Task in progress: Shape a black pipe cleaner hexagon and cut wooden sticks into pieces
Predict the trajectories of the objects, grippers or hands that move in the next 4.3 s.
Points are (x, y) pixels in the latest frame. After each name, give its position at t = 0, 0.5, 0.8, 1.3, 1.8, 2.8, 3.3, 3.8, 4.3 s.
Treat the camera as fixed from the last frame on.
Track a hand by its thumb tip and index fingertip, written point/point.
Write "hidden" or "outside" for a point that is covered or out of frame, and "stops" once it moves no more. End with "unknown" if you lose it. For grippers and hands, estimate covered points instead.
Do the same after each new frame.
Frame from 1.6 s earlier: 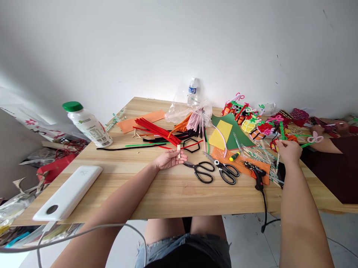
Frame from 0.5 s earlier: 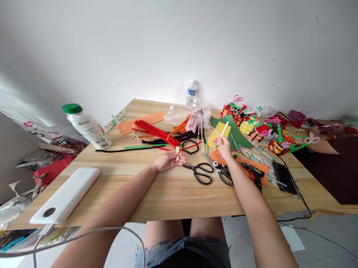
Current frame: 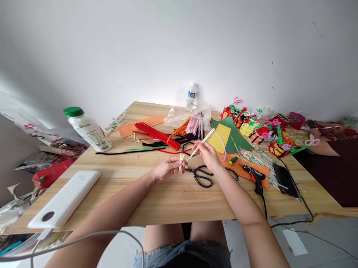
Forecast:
long wooden stick: (202, 143) (216, 144) (224, 144) (236, 145) (192, 179) (192, 176) (194, 179) (195, 179) (190, 172)
long wooden stick: (202, 144) (218, 145) (227, 145) (239, 146) (190, 176) (194, 176) (195, 176) (195, 176) (209, 164)
short wooden stick pieces: (181, 159) (181, 160) (180, 159) (180, 155) (182, 158) (179, 157) (178, 156) (178, 157) (169, 149)
clear chopstick wrapper: (196, 151) (195, 160) (197, 159) hidden hidden hidden hidden hidden hidden
left hand: (183, 163)/(185, 166) (182, 163)/(182, 166) (182, 163)/(182, 165) (183, 158)/(184, 157) (184, 159)/(185, 160) (182, 157)/(183, 160) (184, 158)/(186, 156) (184, 159)/(185, 157) (175, 152)/(176, 154)

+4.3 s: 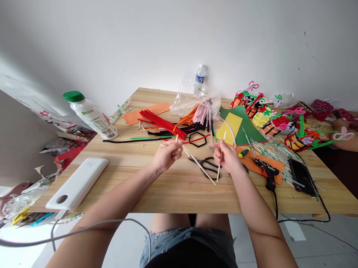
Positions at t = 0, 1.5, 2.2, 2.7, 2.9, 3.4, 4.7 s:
long wooden stick: (199, 165) (195, 158) (201, 172) (201, 170) (203, 170) (206, 165) (209, 148)
long wooden stick: (221, 158) (208, 151) stops
short wooden stick pieces: (176, 140) (172, 135) (183, 145) (185, 148) (185, 147) (179, 148) hidden
left hand: (183, 143)/(183, 145) (177, 138)/(178, 139) (188, 147)/(188, 148) (190, 150)/(191, 149) (189, 150)/(190, 149) (180, 154)/(183, 152) (196, 162)/(194, 167)
right hand: (218, 141)/(211, 147) (193, 161)/(194, 163) (193, 160)/(190, 162) (193, 160)/(194, 169) (195, 160)/(194, 167) (199, 156)/(197, 161) (208, 159)/(205, 159)

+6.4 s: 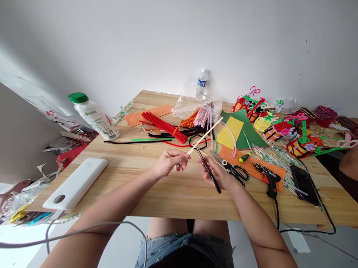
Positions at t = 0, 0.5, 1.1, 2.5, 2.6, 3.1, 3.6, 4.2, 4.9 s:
long wooden stick: (204, 136) (209, 148) (208, 151) (206, 149) (206, 149) stops
left hand: (189, 157)/(190, 160) (193, 164)/(192, 167) (192, 164)/(192, 168) (179, 154)/(175, 152) (184, 153)/(179, 150) (193, 161)/(190, 167) (193, 160)/(190, 170) (194, 159)/(193, 166) (193, 159)/(191, 169)
right hand: (201, 174)/(198, 164) (198, 171)/(197, 168) (197, 173)/(197, 170) (197, 166)/(201, 168) (197, 167)/(200, 169) (193, 172)/(196, 171) (194, 170)/(196, 171) stops

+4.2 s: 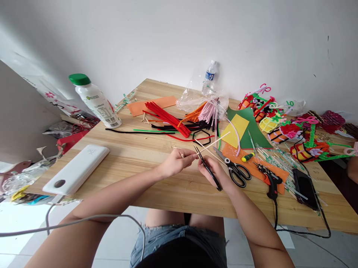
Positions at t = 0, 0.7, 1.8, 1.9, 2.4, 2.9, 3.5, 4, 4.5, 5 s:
long wooden stick: (210, 146) (210, 145) (212, 145) (212, 145) (211, 144) (208, 146) (209, 145) (207, 129) (211, 136) (210, 134)
left hand: (199, 155)/(197, 163) (198, 156)/(195, 165) (199, 153)/(197, 162) (200, 155)/(197, 163) (200, 156)/(197, 163) (198, 154)/(198, 164) (198, 155)/(198, 163) (191, 148)/(192, 155) (195, 151)/(195, 157) (195, 149)/(195, 154)
right hand: (198, 166)/(199, 166) (199, 166)/(200, 166) (200, 165)/(199, 167) (200, 166)/(200, 168) (200, 167)/(199, 168) (201, 169)/(199, 169) (202, 171)/(200, 170) (205, 168)/(205, 162) (203, 173)/(204, 163) (230, 166)/(229, 161)

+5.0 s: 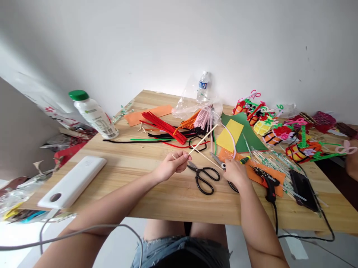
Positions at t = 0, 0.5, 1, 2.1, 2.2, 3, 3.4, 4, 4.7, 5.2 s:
black-and-white scissors: (227, 170) (226, 164) (202, 173) (203, 181) (203, 181) (201, 180) (203, 179) (204, 182) (202, 184) (201, 185)
long wooden stick: (202, 139) (203, 140) (208, 153) (211, 162) (211, 161) (209, 157) (209, 158) (210, 163) (212, 164) (213, 165)
left hand: (189, 154)/(189, 159) (189, 155)/(190, 160) (196, 165)/(195, 170) (200, 177)/(195, 186) (200, 177)/(194, 186) (200, 171)/(197, 180) (200, 173)/(197, 184) (200, 178)/(196, 186) (198, 179)/(193, 188) (197, 182)/(189, 192)
right hand: (226, 170)/(225, 164) (224, 160)/(221, 157) (200, 168)/(194, 168) (191, 183)/(187, 172) (190, 184)/(187, 170) (198, 184)/(194, 175) (196, 185)/(197, 181) (194, 188)/(196, 183) (193, 189)/(195, 185) (192, 193)/(195, 190)

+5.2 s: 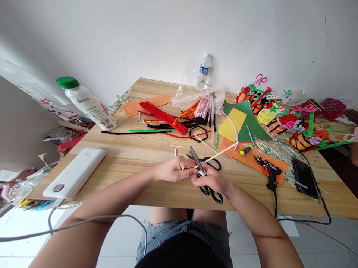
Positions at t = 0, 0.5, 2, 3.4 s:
black-and-white scissors: (203, 175) (203, 175) (220, 160) (222, 162)
long wooden stick: (215, 156) (215, 155) (157, 152) (198, 172)
left hand: (199, 173)/(191, 182) (200, 174)/(193, 181) (164, 149)/(159, 147) (199, 155)/(208, 158)
right hand: (194, 183)/(197, 180) (196, 184)/(184, 165) (209, 158)/(204, 152) (193, 160)/(193, 165)

